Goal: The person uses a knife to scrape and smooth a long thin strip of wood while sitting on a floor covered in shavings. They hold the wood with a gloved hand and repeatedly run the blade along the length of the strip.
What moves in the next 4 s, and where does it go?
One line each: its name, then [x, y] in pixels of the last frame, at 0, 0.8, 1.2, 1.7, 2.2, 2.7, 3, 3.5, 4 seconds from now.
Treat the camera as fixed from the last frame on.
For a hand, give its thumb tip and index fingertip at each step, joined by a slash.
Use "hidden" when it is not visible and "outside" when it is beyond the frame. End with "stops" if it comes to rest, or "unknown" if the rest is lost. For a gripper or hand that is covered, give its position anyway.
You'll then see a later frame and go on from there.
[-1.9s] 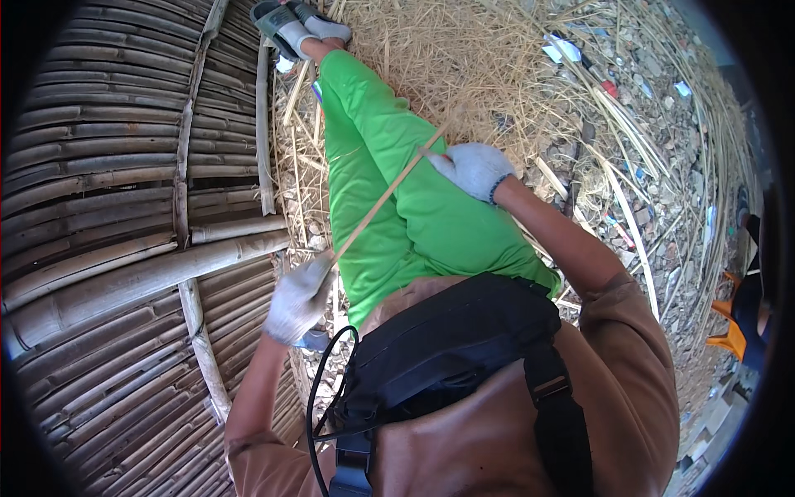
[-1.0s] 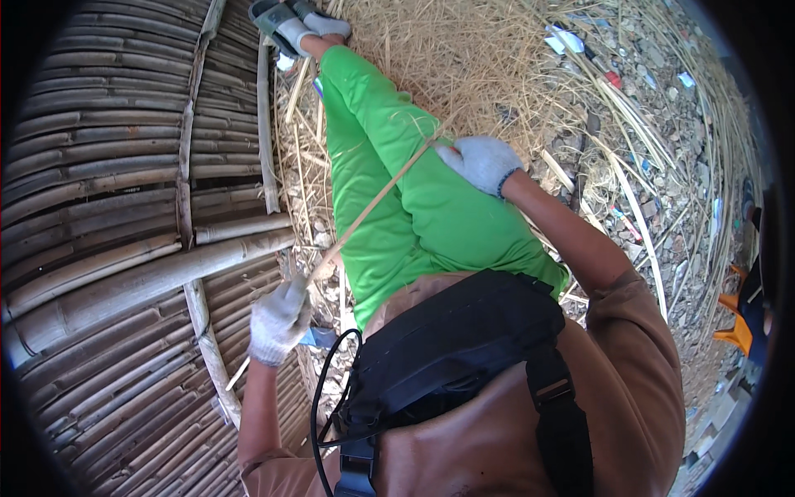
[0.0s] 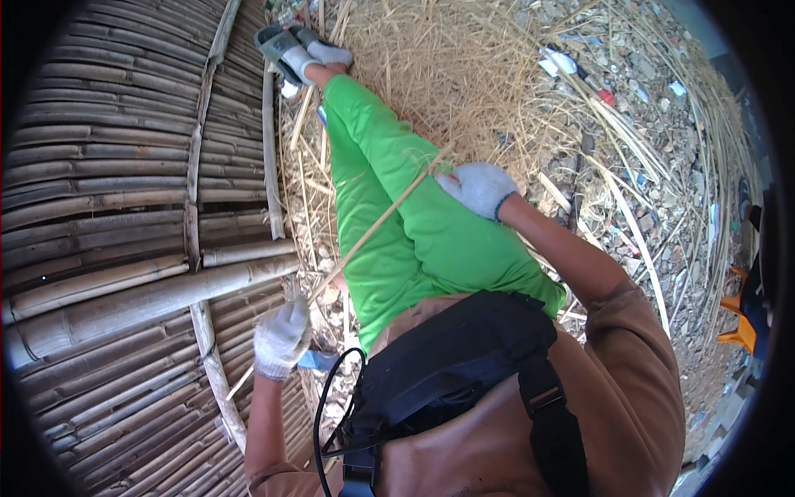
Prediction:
long thin bamboo strip: [354, 251] [345, 265] [388, 208] [369, 244] [367, 253] [396, 224] [373, 250] [436, 162] [470, 146]
red utility knife: [452, 178] [449, 181] [440, 178] [447, 180] [466, 163] [444, 182] [454, 172] [495, 89] [514, 76]
left hand: [305, 317]/[303, 299] [299, 330]/[297, 313] [368, 236]/[371, 220] [326, 304]/[326, 279] [320, 328]/[321, 305] [379, 255]/[380, 243] [334, 308]/[335, 291] [389, 264]/[396, 267] [411, 251]/[422, 241]
right hand: [434, 178]/[462, 193] [438, 182]/[463, 195] [427, 181]/[456, 195] [436, 183]/[463, 195] [450, 168]/[469, 182] [428, 185]/[464, 198] [442, 170]/[469, 187] [466, 86]/[468, 108] [480, 66]/[476, 90]

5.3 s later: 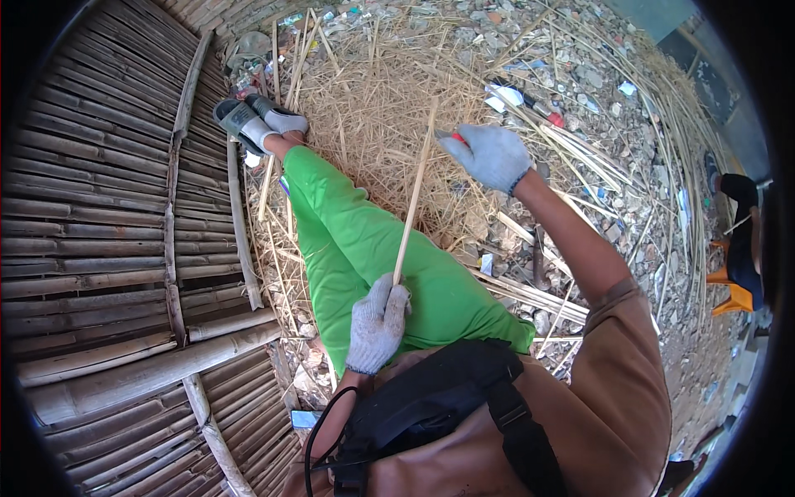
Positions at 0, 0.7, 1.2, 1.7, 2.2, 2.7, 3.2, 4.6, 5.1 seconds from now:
long thin bamboo strip: [401, 255] [335, 257] [367, 205] [350, 204] [358, 207] [393, 206] [330, 248] [382, 197] [450, 107]
red utility knife: [460, 139] [456, 180] [524, 164] [563, 141] [564, 148] [529, 157] [474, 177] [496, 269] [496, 269]
dark machete: [538, 248] [538, 248] [538, 248] [538, 248] [538, 248] [538, 248] [538, 248] [545, 212] [555, 204]
left hand: [401, 289]/[401, 279] [387, 226]/[384, 214] [256, 251]/[250, 236] [231, 265]/[219, 251] [229, 262]/[219, 249] [267, 253]/[258, 250] [362, 243]/[349, 237] [380, 201]/[375, 200] [482, 106]/[478, 100]
right hand: [441, 145]/[466, 152] [438, 195]/[447, 174] [501, 172]/[503, 160] [541, 152]/[540, 136] [544, 161]/[548, 159] [507, 170]/[522, 170] [456, 192]/[470, 186] [513, 252]/[528, 249] [535, 245]/[536, 248]

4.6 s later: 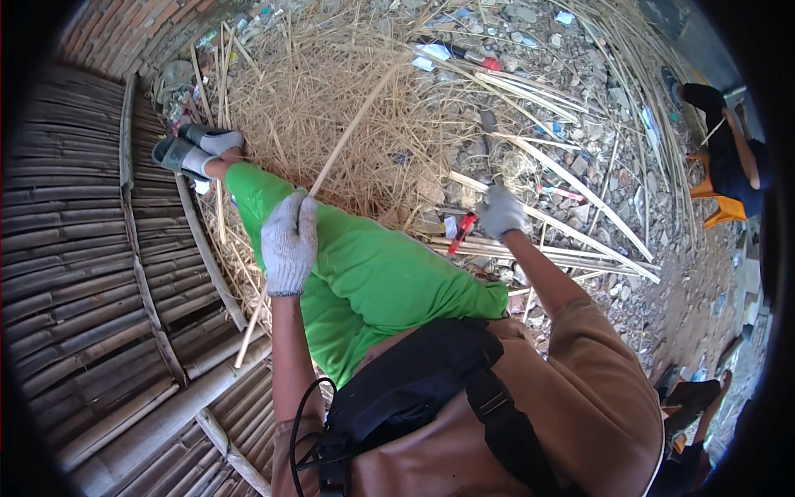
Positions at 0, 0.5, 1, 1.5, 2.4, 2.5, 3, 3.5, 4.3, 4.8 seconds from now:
long thin bamboo strip: [311, 195] [367, 81] [398, 91] [396, 101] stops
dark machete: [493, 162] [500, 158] [471, 143] [446, 111] [448, 116] [451, 117] [451, 117] [451, 116] [460, 121] [455, 112]
left hand: [308, 200]/[305, 199] [400, 71]/[395, 65] [411, 92]/[410, 90] [412, 94]/[408, 95] [418, 85]/[409, 93] stops
right hand: [473, 208]/[489, 202] [495, 196]/[498, 199] [480, 184]/[486, 192] [456, 137]/[464, 147] [457, 143]/[462, 151] [458, 144]/[463, 153] [457, 145]/[463, 155] [456, 142]/[462, 152] [462, 139]/[466, 150] [461, 136]/[469, 149]

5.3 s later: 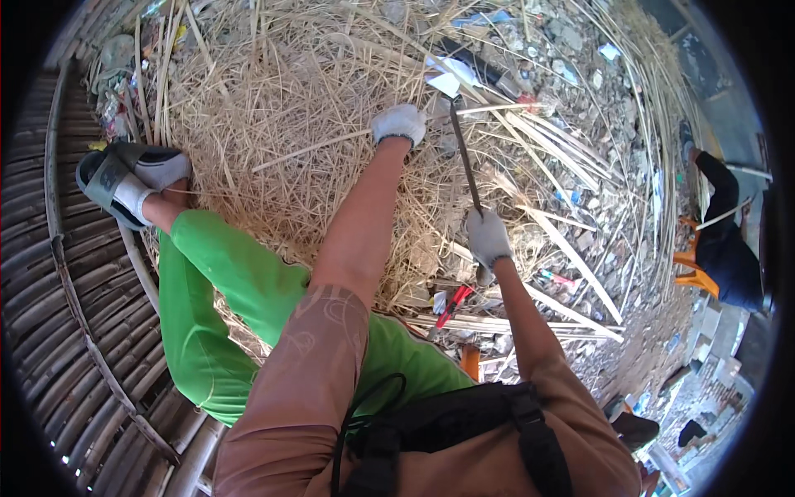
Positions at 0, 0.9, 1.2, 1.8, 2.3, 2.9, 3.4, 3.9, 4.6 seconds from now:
long thin bamboo strip: [391, 127] [399, 127] [373, 115] [349, 215] [216, 325] [247, 404] [150, 438] outside [352, 279]
dark machete: [466, 162] [469, 169] [477, 165] [509, 303] stops
left hand: [421, 114]/[410, 118] [422, 116]/[408, 119] [425, 107]/[411, 109] [444, 227]/[399, 224] [298, 334]/[277, 331] [259, 398]/[257, 372] [121, 435]/[154, 431] unknown
right hand: [471, 211]/[473, 218] [481, 207]/[479, 221] [490, 210]/[490, 233] [487, 229]/[493, 210] [351, 305]/[392, 272] [287, 440]/[303, 391] [84, 467]/[82, 399] [341, 202]/[350, 156] [362, 296]/[364, 289]

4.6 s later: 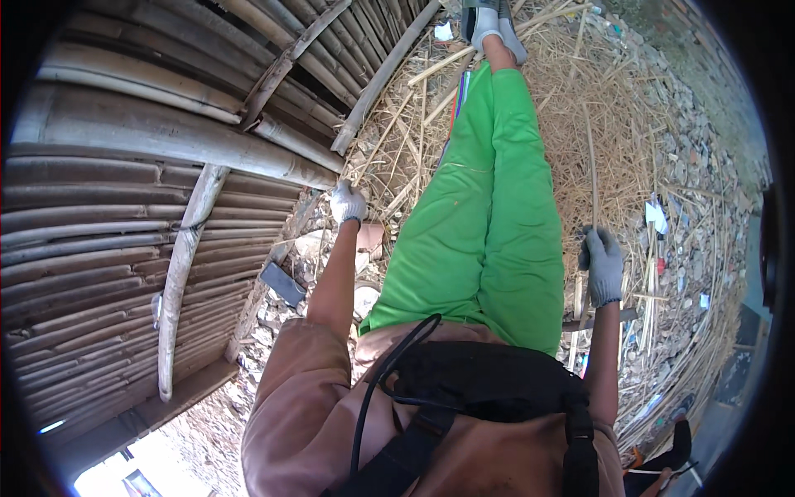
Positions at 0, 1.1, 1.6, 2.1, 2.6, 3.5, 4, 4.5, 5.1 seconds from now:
long thin bamboo strip: [594, 217] [503, 74] [493, 62] [489, 59] [512, 69] [567, 106] [599, 179] [611, 213] [585, 210]
second thin bamboo strip: hidden [418, 39] [462, 52] [468, 56] [492, 68] [541, 94] hidden hidden hidden
left hand: [355, 187]/[350, 180] [449, 138]/[450, 130] [461, 156]/[463, 143] [464, 158]/[466, 146] [473, 161]/[472, 151] [475, 161]/[476, 148] [598, 173]/[596, 155] [628, 274]/[624, 262] [605, 260]/[599, 249]
right hand: [591, 229]/[584, 230] [485, 125]/[487, 119] [474, 132]/[484, 129] [472, 130]/[482, 130] [515, 89]/[517, 85] [655, 63]/[657, 56] [632, 189]/[627, 186] [626, 272]/[621, 267] [562, 318]/[566, 330]

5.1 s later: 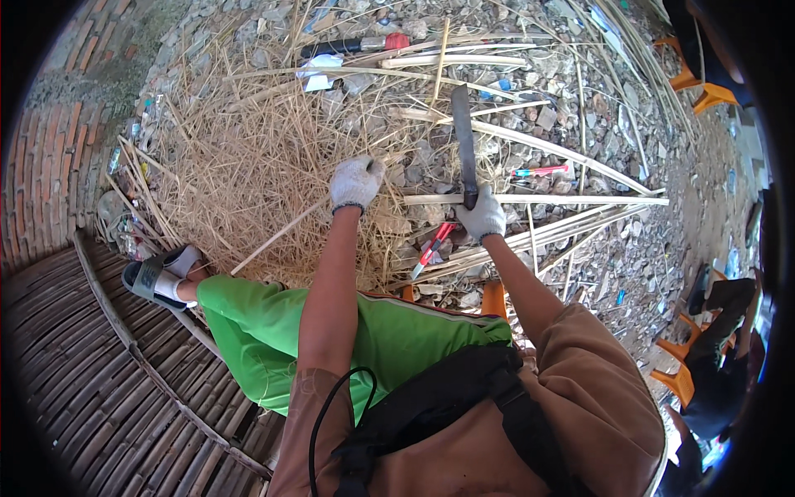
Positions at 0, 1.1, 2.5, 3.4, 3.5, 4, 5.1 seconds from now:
long thin bamboo strip: [317, 206] [402, 183] [390, 188] stops
dark machete: [466, 152] [517, 173] [493, 177] [496, 176] [499, 167] [500, 175] [496, 181]
left hand: [381, 163]/[370, 167] [468, 146]/[458, 144] [420, 173]/[413, 174] [419, 176]/[413, 174] [418, 177]/[414, 175] [414, 176]/[409, 175] [417, 170]/[413, 167]
right hand: [460, 208]/[479, 193] [517, 225]/[521, 216] [509, 229]/[513, 226] [516, 229]/[518, 225] [520, 223]/[522, 219] [518, 225]/[520, 224] [514, 228]/[517, 226]

